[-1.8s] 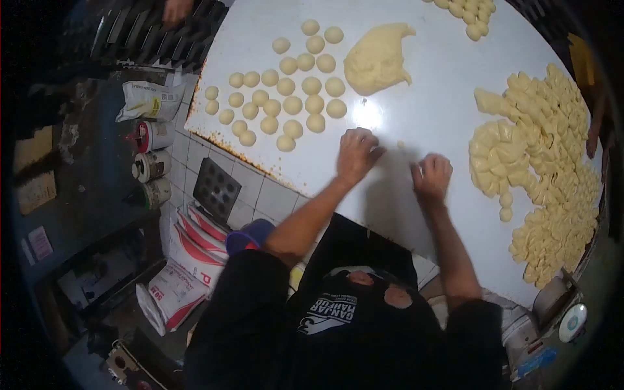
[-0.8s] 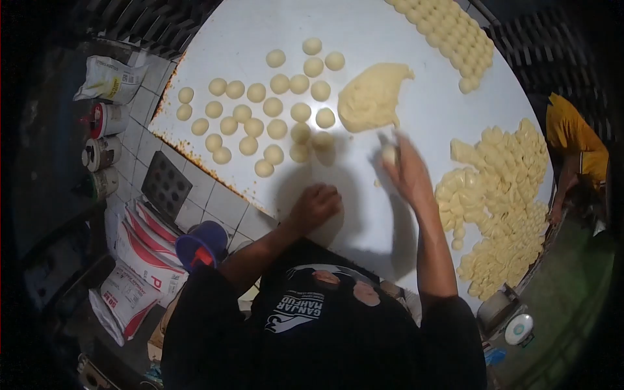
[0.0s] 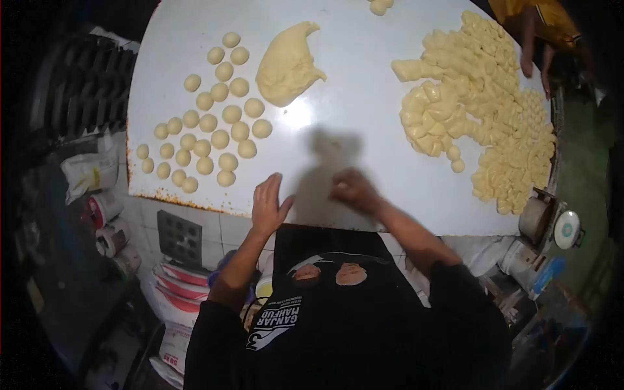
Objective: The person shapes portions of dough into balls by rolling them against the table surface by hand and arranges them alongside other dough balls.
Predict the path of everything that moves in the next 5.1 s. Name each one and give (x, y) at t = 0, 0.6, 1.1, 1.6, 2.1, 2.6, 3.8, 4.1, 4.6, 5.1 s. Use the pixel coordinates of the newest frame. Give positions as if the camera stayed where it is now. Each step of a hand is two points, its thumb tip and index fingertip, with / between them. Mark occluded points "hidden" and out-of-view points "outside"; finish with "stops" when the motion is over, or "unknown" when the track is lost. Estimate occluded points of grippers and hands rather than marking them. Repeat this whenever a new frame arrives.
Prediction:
dough ball: (340, 187) (338, 189) (336, 191) (344, 208) (200, 65) hidden hidden hidden hidden hidden
dough ball: (457, 166) (457, 166) (457, 166) (457, 166) (457, 166) (457, 166) hidden hidden (361, 135) (204, 57)
left hand: (291, 198)/(279, 174) (294, 189)/(281, 167) (297, 193)/(284, 171) (291, 196)/(278, 175) (284, 196)/(275, 176) (442, 183)/(451, 174) (309, 182)/(306, 178) (313, 182)/(309, 178) (314, 176)/(311, 169) (162, 102)/(156, 95)
right hand: (330, 200)/(334, 190) (333, 179)/(342, 177) (336, 183)/(329, 170) (345, 216)/(343, 201) (196, 91)/(193, 72) (447, 193)/(452, 190) (383, 182)/(391, 178) (380, 177)/(389, 173) (355, 139)/(355, 127) (234, 31)/(240, 16)

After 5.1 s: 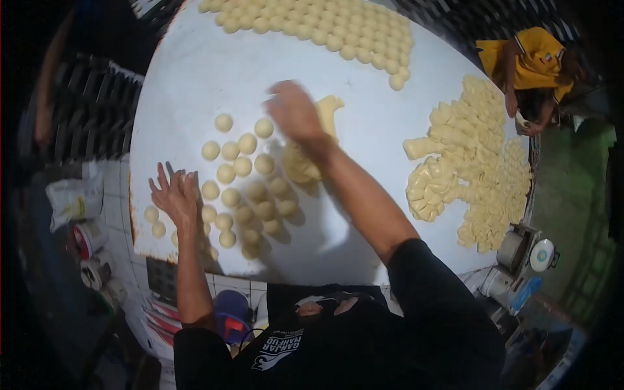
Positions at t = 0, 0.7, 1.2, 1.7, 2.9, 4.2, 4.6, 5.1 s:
dough ball: hidden (354, 162) hidden hidden hidden (228, 124) stops
dough ball: hidden (399, 175) hidden hidden (279, 108) stops
left hand: (183, 175)/(175, 166) (369, 166)/(362, 151) (312, 251)/(310, 248) (341, 250)/(339, 248) (241, 118)/(239, 107) (325, 236)/(320, 236) (343, 229)/(336, 228) (317, 244)/(315, 243)
right hand: (268, 107)/(275, 89) (407, 173)/(412, 170) (372, 234)/(374, 228) (363, 237)/(372, 230) (310, 91)/(317, 78) (375, 210)/(381, 206) (365, 205)/(374, 203) (377, 210)/(387, 208)

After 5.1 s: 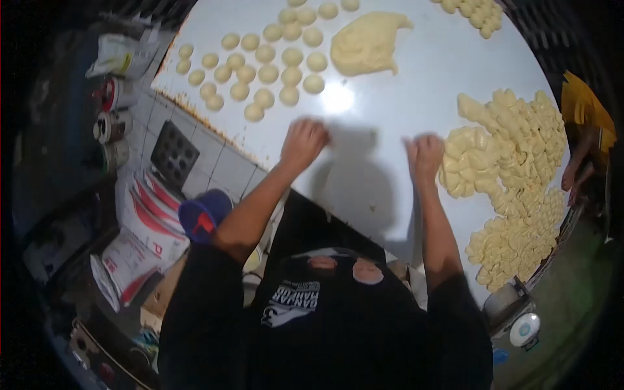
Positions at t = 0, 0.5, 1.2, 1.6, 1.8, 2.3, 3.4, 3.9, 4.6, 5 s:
dough ball: hidden (286, 96) (232, 114) stops
dough ball: hidden hidden hidden (299, 130) (216, 123) stops
dough ball: hidden hidden hidden hidden hidden hidden hidden (397, 183) (378, 168) (311, 124)
left hand: (325, 140)/(323, 136) (305, 164)/(304, 152) (281, 196)/(277, 184) (234, 160)/(224, 147) (207, 143)/(197, 134) (445, 92)/(449, 70) (339, 143)/(334, 131) (311, 161)/(306, 155) (314, 146)/(312, 137) (328, 141)/(323, 136)
right hand: (405, 141)/(416, 145) (253, 107)/(258, 84) (324, 155)/(332, 147) (278, 142)/(277, 118) (206, 139)/(203, 116) (479, 52)/(488, 54) (378, 148)/(388, 145) (386, 179)/(399, 176) (368, 179)/(373, 175) (363, 152)/(373, 156)

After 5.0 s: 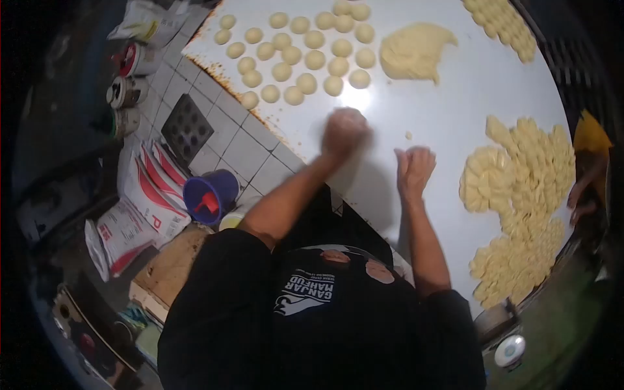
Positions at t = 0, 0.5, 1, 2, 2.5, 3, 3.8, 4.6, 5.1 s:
dough ball: (356, 117) (246, 30) hidden hidden hidden hidden hidden hidden hidden
dough ball: hidden hidden (253, 78) (245, 18) stops
left hand: (364, 137)/(361, 131) (313, 139)/(315, 127) (259, 46)/(248, 33) (364, 154)/(361, 146) (393, 135)/(391, 129) (363, 155)/(364, 152) (353, 166)/(355, 156) (389, 160)/(388, 154) (366, 142)/(370, 136)
right hand: (399, 153)/(408, 159) (250, 34)/(249, 13) (444, 61)/(448, 67) (392, 178)/(408, 175) (426, 145)/(437, 150) (422, 169)/(429, 170) (400, 180)/(406, 176) (399, 161)/(408, 162) (423, 140)/(434, 123)

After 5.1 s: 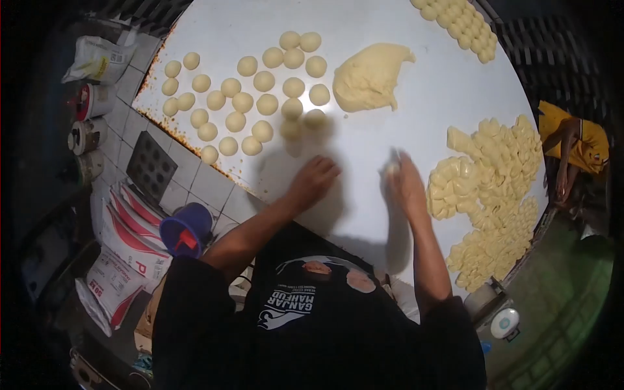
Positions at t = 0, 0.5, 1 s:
dough ball: (392, 170) (336, 51) (336, 51)
left hand: (333, 182)/(336, 177) (311, 184)/(313, 163) (327, 182)/(326, 160)
right hand: (389, 172)/(398, 153) (358, 186)/(365, 178) (370, 171)/(382, 168)

